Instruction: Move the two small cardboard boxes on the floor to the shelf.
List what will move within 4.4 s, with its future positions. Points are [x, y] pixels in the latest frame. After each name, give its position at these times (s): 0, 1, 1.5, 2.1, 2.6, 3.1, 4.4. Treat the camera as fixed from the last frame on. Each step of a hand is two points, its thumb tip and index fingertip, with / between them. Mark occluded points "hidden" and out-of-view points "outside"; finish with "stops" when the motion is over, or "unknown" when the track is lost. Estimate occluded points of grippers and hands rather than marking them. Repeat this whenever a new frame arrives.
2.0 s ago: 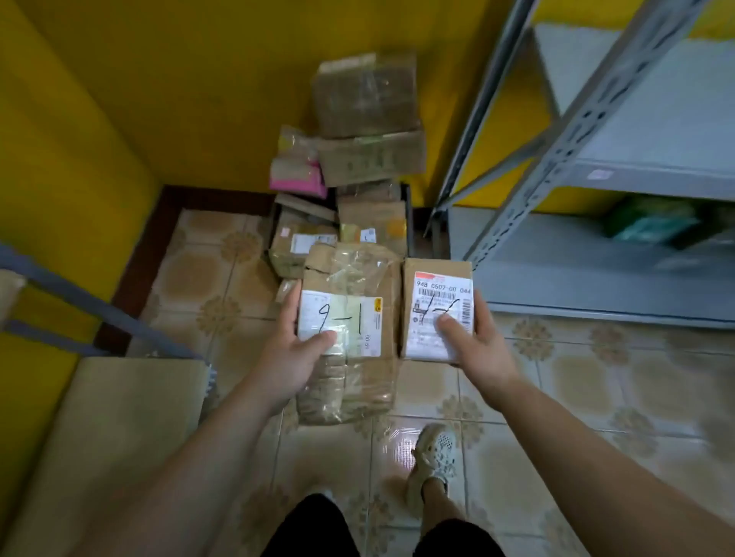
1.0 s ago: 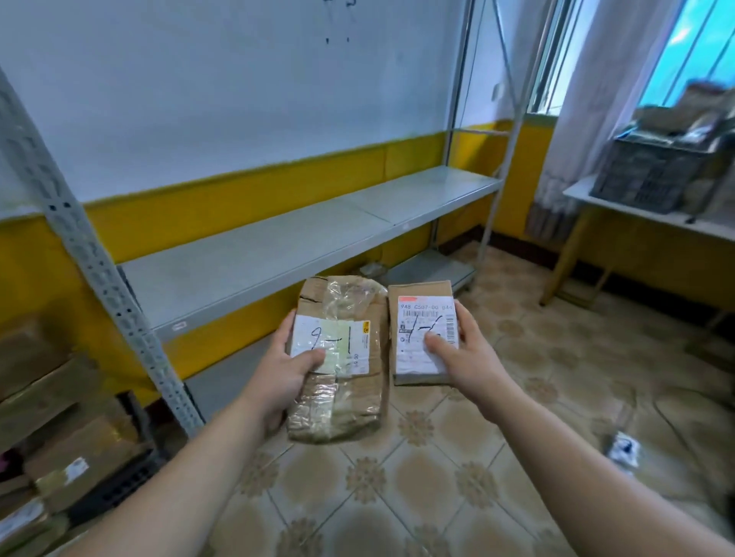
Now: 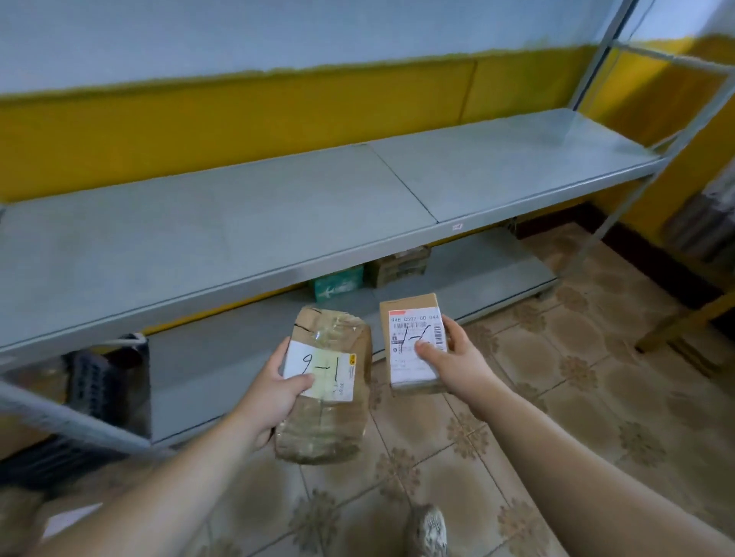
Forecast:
crumpled taped box with yellowish label: [326, 384] [335, 346] [328, 346] [329, 346] [330, 346] [330, 346] [275, 317]
small cardboard box with red-cornered white label: [413, 342] [368, 327] [365, 324] stops
left hand: [312, 376]/[301, 335] [326, 348]/[323, 334] [328, 342]/[311, 331] [334, 344]/[316, 333] [334, 344]/[316, 332] [338, 343]/[321, 332] [276, 328]/[268, 309]
right hand: [415, 340]/[433, 313] [370, 327]/[372, 320] [365, 326]/[377, 310] [367, 329]/[366, 315] [359, 334]/[365, 316] [355, 347]/[356, 325] [319, 366]/[318, 342]

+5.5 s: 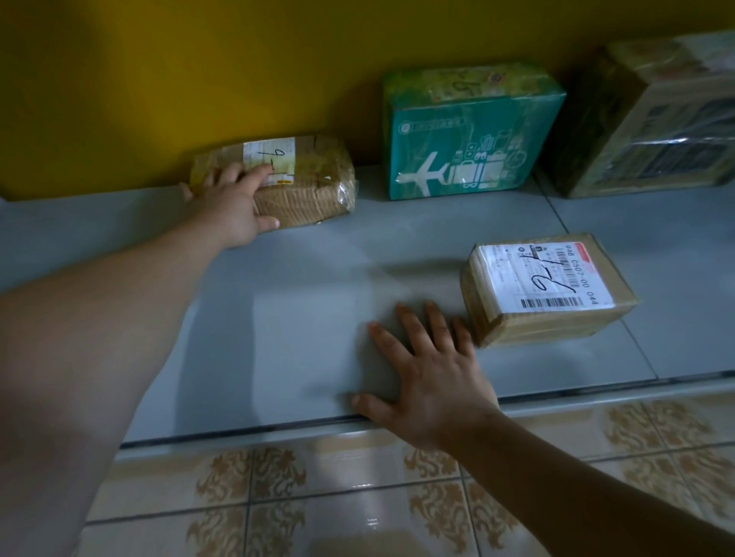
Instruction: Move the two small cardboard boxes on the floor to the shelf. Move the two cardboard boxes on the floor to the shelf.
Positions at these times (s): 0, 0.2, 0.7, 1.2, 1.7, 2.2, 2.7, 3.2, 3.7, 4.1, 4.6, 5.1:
left hand: [279, 217]/[267, 162] [282, 226]/[266, 172] [220, 345]/[203, 268] unknown
right hand: [353, 394]/[372, 310] [355, 392]/[373, 311] [367, 439]/[392, 336] unknown

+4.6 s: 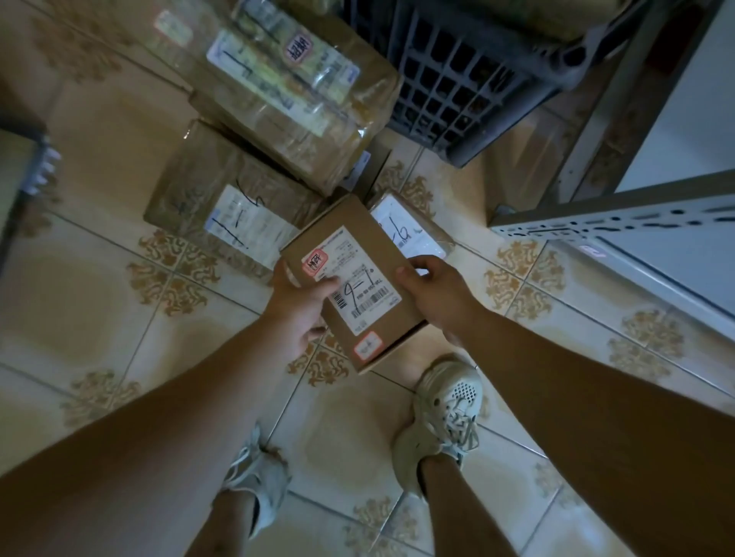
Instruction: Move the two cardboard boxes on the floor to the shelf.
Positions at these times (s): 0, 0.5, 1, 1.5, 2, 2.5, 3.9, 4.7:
flat cardboard box with red stickers: [355, 284] [285, 274] [274, 283] [201, 298] hidden hidden hidden hidden
square taped box with black print marked 1-6: [408, 227] [389, 248] [363, 281] [391, 279] hidden hidden hidden hidden
left hand: [342, 282]/[307, 258] [265, 278]/[245, 250] [247, 286]/[232, 263] [130, 279]/[125, 239] unknown
right hand: [397, 265]/[399, 267] [389, 250]/[437, 203] [372, 277]/[403, 274] [418, 278]/[448, 282] unknown

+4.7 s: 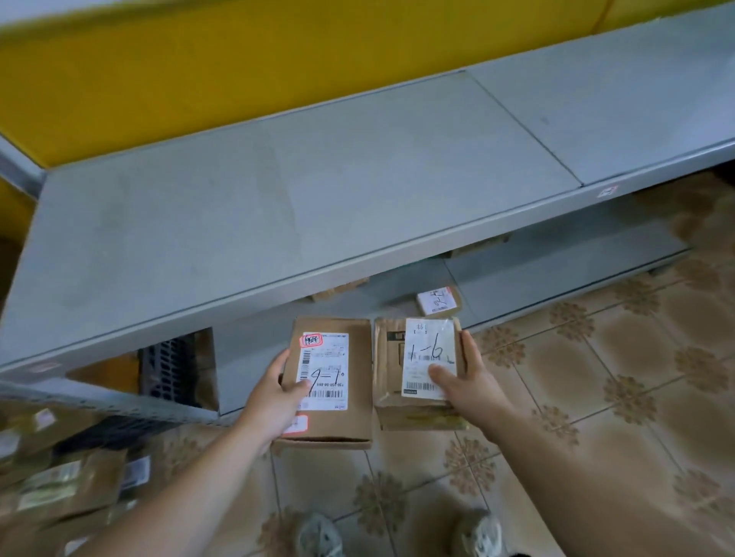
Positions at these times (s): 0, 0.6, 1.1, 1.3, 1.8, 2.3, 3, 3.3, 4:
flat cardboard box with red stickers: [328, 380] [347, 351] [351, 340] [355, 334] [359, 326] [364, 327] [362, 333] stops
square taped box with black print marked 1-6: [419, 371] [400, 352] [407, 350] [408, 351] [416, 358] [402, 367] [356, 370] [312, 372] [286, 363]
left hand: [306, 380]/[293, 347] [336, 352]/[330, 333] [374, 361]/[354, 336] [364, 362]/[358, 331] [362, 345]/[362, 324] [363, 334]/[360, 322] [347, 369]/[339, 345] [301, 369]/[291, 350] [304, 353]/[282, 337]
right hand: [432, 364]/[460, 324] [407, 349]/[417, 319] [415, 345]/[425, 324] [416, 347]/[426, 324] [426, 357]/[435, 334] [420, 360]/[425, 338] [371, 358]/[374, 335] [328, 367]/[327, 340] [348, 341]/[355, 330]

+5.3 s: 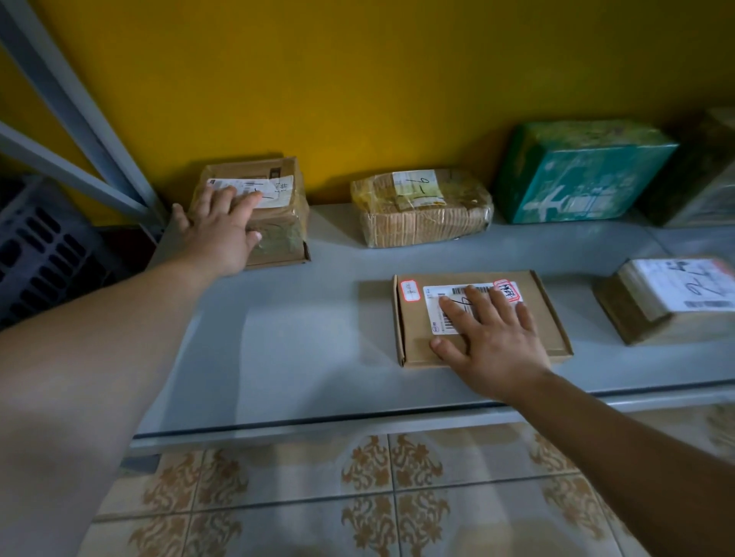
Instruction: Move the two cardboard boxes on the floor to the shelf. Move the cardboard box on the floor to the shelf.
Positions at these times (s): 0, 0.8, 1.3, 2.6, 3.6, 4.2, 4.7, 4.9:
left hand: [257, 225]/[254, 187] [274, 259]/[260, 205] [390, 276]/[359, 180] unknown
right hand: [435, 336]/[445, 291] [440, 340]/[452, 295] outside unknown

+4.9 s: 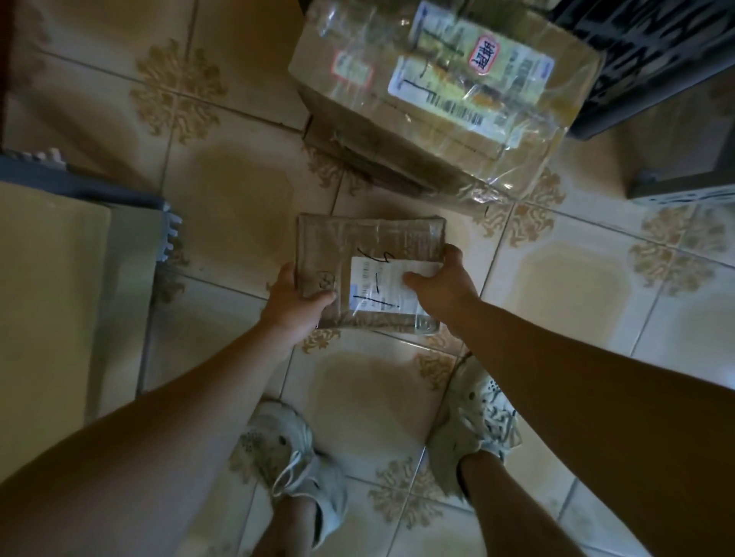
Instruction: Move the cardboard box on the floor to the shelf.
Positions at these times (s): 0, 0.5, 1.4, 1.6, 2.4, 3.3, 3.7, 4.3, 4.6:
larger taped box with handwriting marked 1-6: [370, 273] [345, 294] hidden hidden hidden hidden hidden hidden outside
left hand: [335, 292]/[311, 270] [185, 371]/[147, 279] unknown
right hand: [408, 272]/[437, 251] [439, 340]/[518, 266] unknown

